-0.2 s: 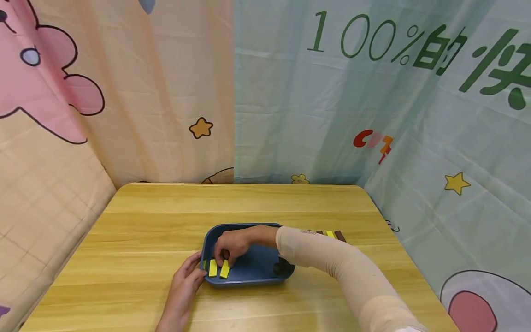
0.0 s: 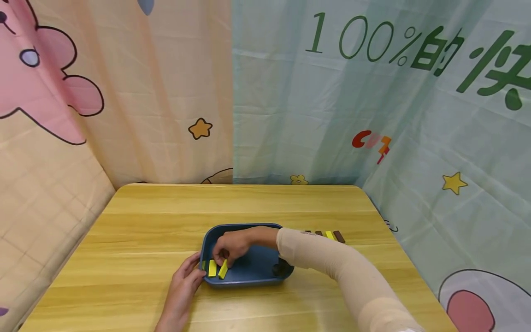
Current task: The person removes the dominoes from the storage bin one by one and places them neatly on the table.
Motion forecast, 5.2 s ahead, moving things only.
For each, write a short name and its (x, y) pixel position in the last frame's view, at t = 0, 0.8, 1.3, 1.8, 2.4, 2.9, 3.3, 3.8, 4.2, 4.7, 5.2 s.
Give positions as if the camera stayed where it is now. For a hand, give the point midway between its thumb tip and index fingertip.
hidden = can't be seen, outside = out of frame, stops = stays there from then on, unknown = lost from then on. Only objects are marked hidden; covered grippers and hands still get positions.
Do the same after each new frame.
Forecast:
yellow domino: (223, 269) (235, 248) (255, 239) (282, 238) (309, 238) (333, 244) (350, 256) stops
right hand: (223, 268) (234, 248) (254, 237) (277, 235) (305, 234) (328, 241) (344, 252) (344, 253) (344, 251) (334, 240) (318, 238)

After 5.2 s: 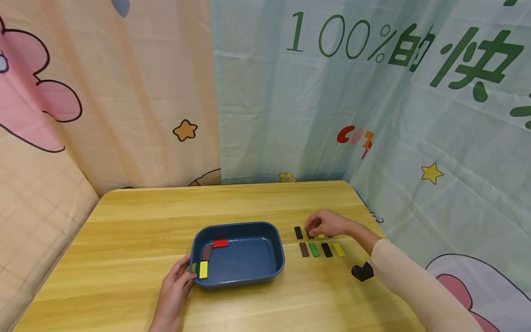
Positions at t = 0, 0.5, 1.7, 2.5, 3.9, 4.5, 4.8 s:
red domino: (220, 243) (220, 243) (220, 243) (219, 244) (228, 248) (232, 239) (239, 235)
right hand: (307, 233) (282, 231) (230, 237) (215, 249) (224, 249) (228, 238) (236, 233)

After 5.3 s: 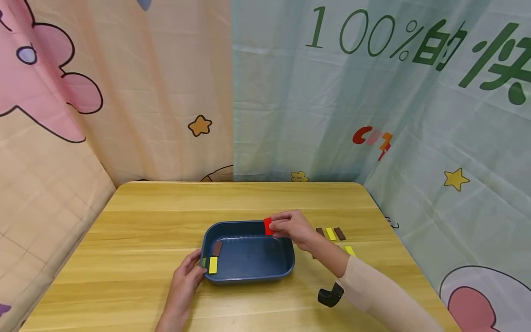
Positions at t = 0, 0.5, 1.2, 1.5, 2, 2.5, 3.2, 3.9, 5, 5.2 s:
red domino: (269, 227) (294, 232) (316, 265) (316, 271) (319, 271) (321, 275) stops
right hand: (268, 224) (294, 229) (314, 262) (315, 271) (318, 272) (318, 263) (283, 238) (256, 236) (213, 246) (211, 252)

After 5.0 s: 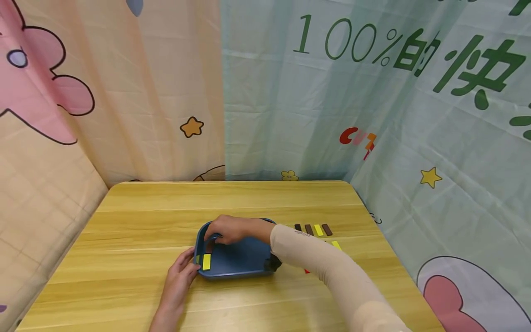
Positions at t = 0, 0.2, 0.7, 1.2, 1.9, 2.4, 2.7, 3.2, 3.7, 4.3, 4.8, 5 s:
brown domino: (208, 246) (208, 247) (208, 247) (211, 247) (220, 242) (234, 233) (244, 233) (255, 233) (275, 238) (311, 256) (317, 264) (318, 265)
right hand: (207, 243) (204, 249) (208, 253) (209, 256) (212, 243) (228, 231) (238, 231) (249, 231) (269, 236) (305, 251) (314, 262) (314, 264)

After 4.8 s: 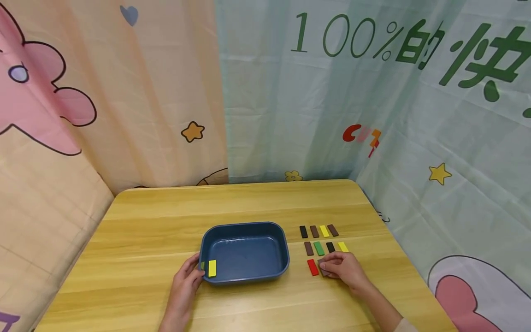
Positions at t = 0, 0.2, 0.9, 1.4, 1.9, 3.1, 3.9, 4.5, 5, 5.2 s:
right hand: (320, 265) (320, 267) (324, 266) (318, 254) (299, 245) (239, 241) (214, 262) (216, 279) (215, 274) (218, 273)

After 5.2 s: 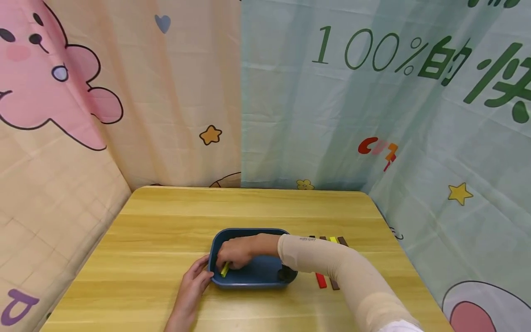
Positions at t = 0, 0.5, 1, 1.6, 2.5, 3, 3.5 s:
yellow domino: (225, 269) (234, 265) (241, 261) (262, 253) (304, 257) (332, 267) (350, 284)
right hand: (223, 271) (231, 267) (238, 264) (260, 254) (304, 258) (331, 269) (349, 285)

